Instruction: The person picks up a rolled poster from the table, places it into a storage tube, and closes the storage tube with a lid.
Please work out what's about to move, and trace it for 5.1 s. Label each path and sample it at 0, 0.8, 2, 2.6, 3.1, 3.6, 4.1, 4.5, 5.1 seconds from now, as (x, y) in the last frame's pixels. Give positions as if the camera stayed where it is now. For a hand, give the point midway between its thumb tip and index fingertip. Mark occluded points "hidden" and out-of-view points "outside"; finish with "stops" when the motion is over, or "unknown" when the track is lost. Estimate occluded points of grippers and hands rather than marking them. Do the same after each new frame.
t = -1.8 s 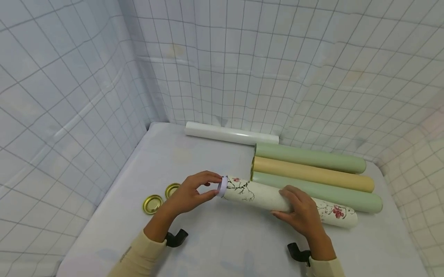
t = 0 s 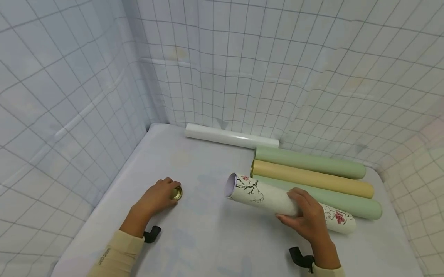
white floral storage tube: (291, 205) (289, 206) (287, 207) (287, 207) (288, 208) (288, 208) (288, 209) (288, 209) (296, 212)
gold metal lid: (176, 193) (210, 187) (220, 192) (221, 192) (221, 193) (222, 193) (222, 195) (222, 196) (229, 200)
left hand: (172, 194) (205, 189) (216, 194) stops
right hand: (275, 204) (272, 205) (267, 208) (267, 208) (268, 208) (268, 208) (268, 209) (268, 210) (271, 212)

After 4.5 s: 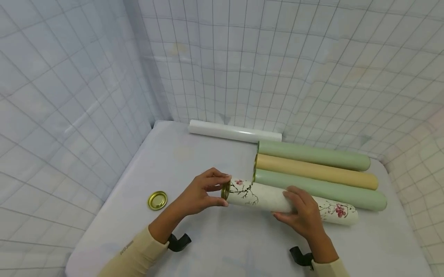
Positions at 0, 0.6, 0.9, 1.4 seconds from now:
white floral storage tube: (292, 202) (300, 206) (315, 208) (318, 206)
gold metal lid: (225, 190) (233, 194) (246, 194) (249, 195)
left hand: (223, 191) (220, 191) (203, 185) unknown
right hand: (271, 203) (274, 206) (284, 207) unknown

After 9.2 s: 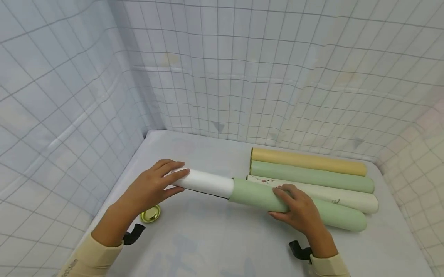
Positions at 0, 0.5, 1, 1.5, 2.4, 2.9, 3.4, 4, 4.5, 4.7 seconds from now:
white rolled poster: (221, 186) (223, 190) (228, 193) (227, 192) (228, 192) hidden hidden hidden hidden hidden
left hand: (180, 182) (207, 193) (218, 200) (219, 196) (223, 197) (206, 194) (166, 197) (153, 208) (153, 214) (155, 211)

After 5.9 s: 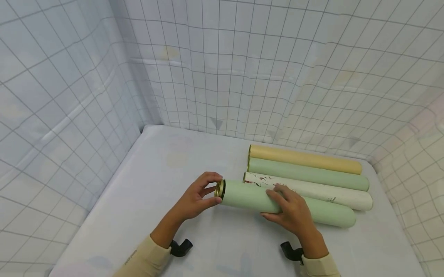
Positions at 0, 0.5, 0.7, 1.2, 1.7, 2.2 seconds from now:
gold metal lid: (220, 189) (220, 192) (219, 193) (219, 194) (219, 198) hidden

